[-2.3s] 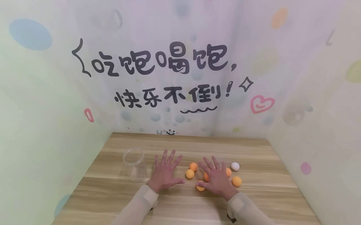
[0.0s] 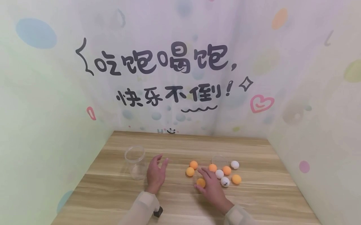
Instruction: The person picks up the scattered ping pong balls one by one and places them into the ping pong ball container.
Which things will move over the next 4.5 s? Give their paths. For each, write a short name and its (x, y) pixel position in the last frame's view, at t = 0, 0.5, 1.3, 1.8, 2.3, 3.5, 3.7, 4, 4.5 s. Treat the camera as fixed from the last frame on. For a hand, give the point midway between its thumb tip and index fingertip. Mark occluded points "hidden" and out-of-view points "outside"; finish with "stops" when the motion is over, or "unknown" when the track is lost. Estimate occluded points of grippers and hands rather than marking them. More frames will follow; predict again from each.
left hand: (164, 157) (158, 160) (143, 166) (133, 167) (132, 164) (135, 160) (135, 159) stops

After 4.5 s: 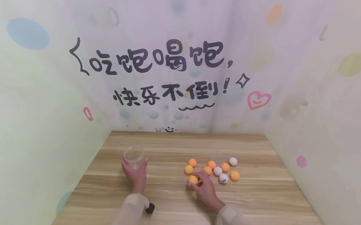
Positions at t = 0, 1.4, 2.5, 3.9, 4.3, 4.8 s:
clear plastic jar: (136, 162) (143, 162) (145, 163) (149, 163) (150, 163) (152, 163)
orange ping pong ball: (193, 180) (191, 179) (189, 178) (182, 174) (181, 173) (179, 171)
left hand: (134, 157) (141, 158) (143, 158) (148, 158) stops
right hand: (189, 179) (187, 177) (185, 176) (178, 172) (177, 171) (176, 169)

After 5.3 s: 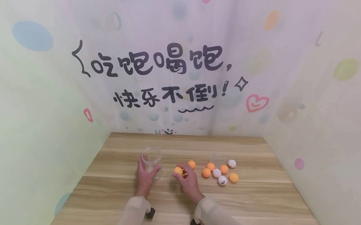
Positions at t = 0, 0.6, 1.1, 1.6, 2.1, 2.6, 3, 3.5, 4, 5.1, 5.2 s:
clear plastic jar: (152, 164) (154, 165) (155, 165) (157, 165) (158, 165) (160, 166) (160, 166) (161, 167) stops
orange ping pong ball: (178, 171) (177, 169) (176, 167) (175, 166) (175, 165) (174, 164) (173, 163) (174, 162) (174, 161) (176, 158) (176, 157)
left hand: (152, 159) (153, 160) (155, 160) (156, 160) (157, 160) (159, 160) (160, 160) (161, 161) stops
right hand: (174, 169) (174, 167) (173, 165) (172, 164) (172, 163) (172, 162) (172, 161) (173, 160) (174, 159) (174, 156) (175, 156)

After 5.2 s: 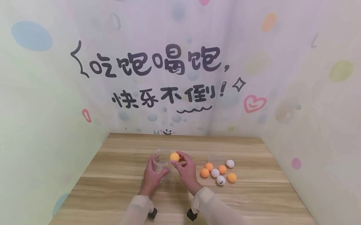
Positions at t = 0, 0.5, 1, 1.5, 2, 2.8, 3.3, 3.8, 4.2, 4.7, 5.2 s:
orange ping pong ball: (174, 157) (172, 155) (172, 154) (171, 154) (169, 154) (166, 176) stops
right hand: (173, 156) (171, 154) (170, 153) (169, 153) (169, 154) (171, 156) (176, 159) (180, 161) (181, 163) (182, 165) (181, 168)

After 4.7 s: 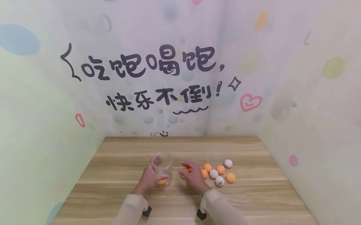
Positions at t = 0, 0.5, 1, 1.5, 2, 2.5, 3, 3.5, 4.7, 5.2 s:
right hand: (180, 167) (179, 171) (178, 174) (178, 175) (180, 175) (180, 176) (179, 175) (179, 174) (179, 169) (178, 167)

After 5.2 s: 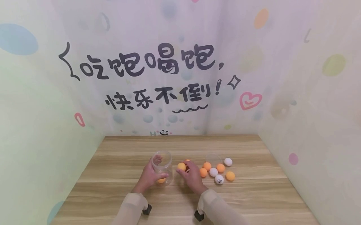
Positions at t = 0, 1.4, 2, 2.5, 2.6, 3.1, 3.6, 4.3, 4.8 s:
orange ping pong ball: (182, 167) (178, 162) (177, 161) (175, 159) (174, 159) (170, 157) (169, 155) (167, 156) (166, 157)
right hand: (178, 166) (174, 161) (174, 158) (173, 157) (172, 157) (169, 156) (168, 154) stops

